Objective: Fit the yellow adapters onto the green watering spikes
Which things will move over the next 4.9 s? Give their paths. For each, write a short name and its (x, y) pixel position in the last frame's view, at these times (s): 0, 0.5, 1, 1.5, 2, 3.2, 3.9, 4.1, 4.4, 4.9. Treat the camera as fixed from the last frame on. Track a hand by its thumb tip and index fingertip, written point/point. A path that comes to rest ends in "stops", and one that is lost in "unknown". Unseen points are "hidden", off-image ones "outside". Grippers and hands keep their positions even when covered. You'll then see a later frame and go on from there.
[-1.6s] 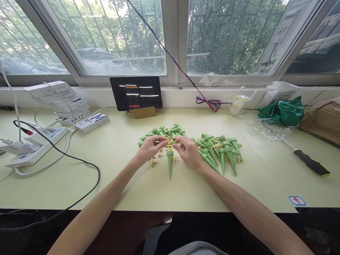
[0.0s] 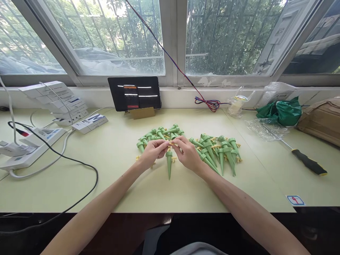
green watering spike: (169, 162) (169, 162) (169, 164) (167, 161) (166, 157) (166, 151) stops
small yellow adapter: (170, 145) (171, 145) (174, 142) (178, 140) (179, 139) (176, 141) (176, 140) (176, 140) (176, 140) (173, 143)
left hand: (170, 142)/(166, 151) (171, 145)/(170, 149) (171, 152)/(168, 154) (170, 152)/(168, 153) (168, 147)/(169, 147) (169, 146)/(168, 142) (168, 146)/(171, 138) stops
right hand: (174, 145)/(169, 145) (175, 146)/(172, 146) (177, 143)/(174, 144) (180, 140)/(178, 141) (181, 140)/(178, 143) (178, 142)/(175, 142) (179, 140)/(175, 141) (178, 139)/(176, 140) (177, 141)/(176, 140) (174, 143)/(174, 143)

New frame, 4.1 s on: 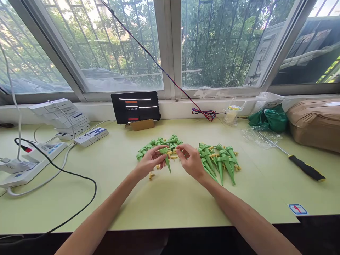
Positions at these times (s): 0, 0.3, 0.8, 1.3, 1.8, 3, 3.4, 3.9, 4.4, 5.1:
small yellow adapter: (176, 150) (176, 151) (173, 153) (172, 155) stops
right hand: (178, 150)/(175, 150) (177, 151)/(175, 151) (174, 154)/(174, 154) (173, 155)/(174, 156) (173, 154)/(173, 156) (174, 154)/(174, 160) stops

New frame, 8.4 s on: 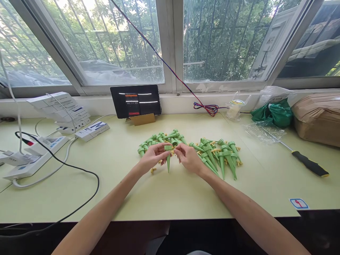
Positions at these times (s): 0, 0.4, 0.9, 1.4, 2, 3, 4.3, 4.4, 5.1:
green watering spike: (168, 157) (168, 157) (168, 158) (169, 158) (166, 151) (172, 151) (195, 142) stops
small yellow adapter: (173, 151) (173, 152) (173, 151) (173, 152) (170, 144) (175, 146) hidden hidden hidden
left hand: (171, 152)/(173, 146) (171, 153)/(173, 147) (172, 153)/(173, 147) (173, 153)/(174, 147) (167, 147)/(168, 142) (171, 149)/(171, 145) (171, 149)/(170, 154) (171, 149)/(170, 154) (166, 147)/(166, 149)
right hand: (175, 150)/(176, 155) (175, 150)/(175, 156) (175, 149)/(176, 156) (175, 149)/(178, 157) (176, 145)/(176, 155) (174, 156)/(176, 158) (195, 148)/(197, 147) (195, 147)/(197, 146) (173, 159)/(174, 162)

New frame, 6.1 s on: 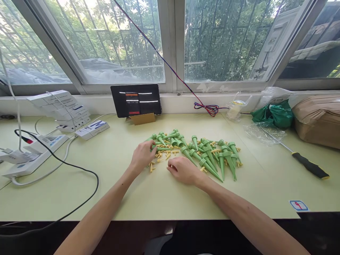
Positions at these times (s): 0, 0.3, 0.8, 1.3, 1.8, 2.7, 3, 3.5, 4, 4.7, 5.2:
green watering spike: (152, 147) (154, 145) (161, 144) (165, 146) (169, 149) (167, 148) (163, 146) (159, 145) (161, 147) (163, 150) (167, 154)
small yellow adapter: hidden hidden hidden hidden hidden hidden hidden hidden (168, 157) (171, 154) (175, 148)
left hand: (156, 147)/(156, 147) (157, 145)/(158, 144) (161, 144)/(162, 144) (163, 145)/(165, 143) (167, 150)/(170, 147) (169, 147)/(167, 141) (164, 142)/(162, 138) (161, 139)/(159, 136) (160, 139)/(163, 139) (164, 141)/(165, 140) (170, 147)/(171, 144)
right hand: (170, 167)/(173, 172) (170, 167)/(173, 172) (172, 164)/(172, 168) (174, 151)/(174, 143) (172, 156)/(170, 148) (172, 157)/(169, 150) (173, 157)/(170, 151) (173, 157)/(166, 155) (171, 160)/(170, 162) (175, 157)/(171, 159) (178, 146)/(176, 151)

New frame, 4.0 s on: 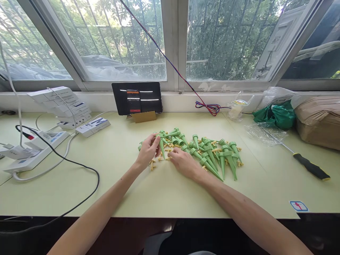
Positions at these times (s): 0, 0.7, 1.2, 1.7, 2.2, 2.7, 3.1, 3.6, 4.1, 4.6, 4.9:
green watering spike: (161, 145) (163, 148) (168, 153) (169, 154) stops
small yellow adapter: (168, 155) (171, 153) (176, 146) (175, 148) stops
left hand: (161, 137)/(164, 137) (165, 139)/(166, 138) (170, 145)/(171, 142) (172, 147)/(173, 143) (172, 146)/(173, 143) (172, 146)/(172, 143) (172, 147)/(172, 143) stops
right hand: (171, 159)/(170, 161) (176, 155)/(171, 158) (179, 145)/(176, 149) (178, 146)/(175, 150) (177, 147)/(175, 151) (176, 148)/(174, 151) (176, 148)/(172, 151) (176, 147)/(173, 149) (176, 147)/(175, 149) (176, 148)/(176, 152) (176, 148)/(176, 153)

